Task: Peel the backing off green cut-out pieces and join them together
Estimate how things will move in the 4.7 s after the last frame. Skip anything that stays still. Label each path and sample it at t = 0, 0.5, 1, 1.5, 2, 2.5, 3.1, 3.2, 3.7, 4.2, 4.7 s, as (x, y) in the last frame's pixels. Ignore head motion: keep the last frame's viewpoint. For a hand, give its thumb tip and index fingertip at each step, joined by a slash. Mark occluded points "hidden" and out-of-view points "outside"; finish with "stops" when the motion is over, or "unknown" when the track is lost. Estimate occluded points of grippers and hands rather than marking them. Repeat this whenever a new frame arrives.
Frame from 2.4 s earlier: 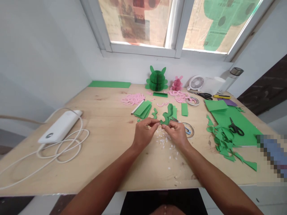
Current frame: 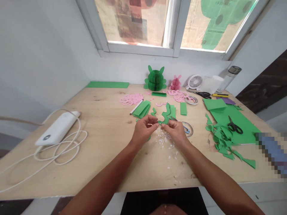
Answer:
green wavy paper cut-out: (166, 115) (166, 115) (165, 115) (166, 115) (165, 115) (164, 113) (165, 113) (165, 113) (159, 111) (158, 109) (166, 114)
left hand: (160, 124)/(157, 122) (159, 124)/(157, 123) (160, 125)/(158, 123) (159, 124)/(157, 121) (159, 124)/(157, 122) (159, 124)/(156, 119) (159, 125)/(157, 117) (160, 125)/(157, 117) (156, 121)/(153, 116) (156, 120)/(153, 116) (161, 125)/(160, 120)
right hand: (161, 125)/(164, 130) (161, 125)/(164, 130) (161, 125)/(163, 130) (161, 124)/(164, 130) (161, 125)/(163, 131) (162, 123)/(163, 127) (161, 125)/(161, 127) (162, 126)/(161, 127) (167, 123)/(167, 128) (165, 122)/(164, 119) (165, 120)/(165, 124)

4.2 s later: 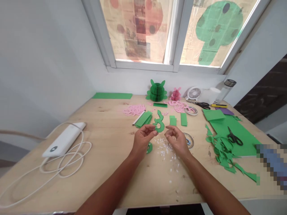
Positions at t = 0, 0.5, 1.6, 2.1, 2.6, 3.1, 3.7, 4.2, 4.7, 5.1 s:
green wavy paper cut-out: (160, 122) (167, 126) (166, 127) (162, 136) (163, 158) (160, 158) (160, 161) (159, 165) (162, 170) (166, 176)
green wavy cut-out with tape dots: hidden hidden hidden hidden hidden (137, 152) (145, 161) (151, 168) (160, 175) (164, 178)
left hand: (158, 132)/(155, 128) (163, 137)/(162, 132) (146, 146)/(147, 142) (140, 151)/(141, 147) (138, 149)/(138, 149) (134, 165)/(132, 163) (142, 175)/(141, 171) (148, 181)/(147, 178) (159, 192)/(160, 189) (164, 194)/(167, 193)
right hand: (167, 134)/(166, 131) (167, 132)/(167, 135) (166, 134)/(167, 137) (164, 145)/(167, 148) (165, 167)/(170, 171) (164, 166)/(167, 171) (164, 172)/(165, 176) (162, 174)/(163, 179) (165, 172)/(165, 180) (168, 171)/(168, 179)

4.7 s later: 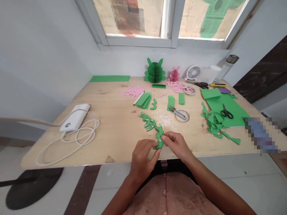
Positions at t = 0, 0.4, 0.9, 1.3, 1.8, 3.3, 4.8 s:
left hand: (157, 150)/(158, 147) (161, 151)/(163, 150) (161, 149)/(162, 147) (154, 138)/(155, 134) (156, 137)/(157, 134) stops
right hand: (162, 137)/(162, 143) (165, 136)/(165, 142) (163, 138)/(163, 139) (163, 134)/(164, 126) (161, 134)/(160, 127) stops

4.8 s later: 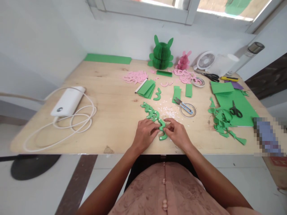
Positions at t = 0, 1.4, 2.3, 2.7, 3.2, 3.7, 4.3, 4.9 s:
right hand: (165, 129)/(163, 122) (165, 130)/(162, 123) (164, 129)/(162, 122) (164, 129)/(161, 122) (164, 129)/(161, 123) (164, 129)/(161, 123) (165, 131)/(163, 123) (171, 136)/(167, 128)

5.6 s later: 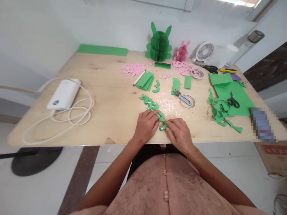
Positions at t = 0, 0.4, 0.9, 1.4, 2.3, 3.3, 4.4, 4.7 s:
left hand: (158, 122)/(161, 120) (158, 122)/(160, 118) (159, 121)/(159, 121) (159, 121)/(159, 122) (155, 128)/(162, 121) (158, 129)/(164, 124) (162, 131)/(162, 128) (162, 130)/(162, 128)
right hand: (167, 129)/(164, 123) (168, 128)/(165, 121) (166, 126)/(165, 120) (166, 126)/(166, 120) (171, 130)/(168, 122) (169, 133)/(165, 125) (167, 136)/(164, 128) (167, 136)/(164, 129)

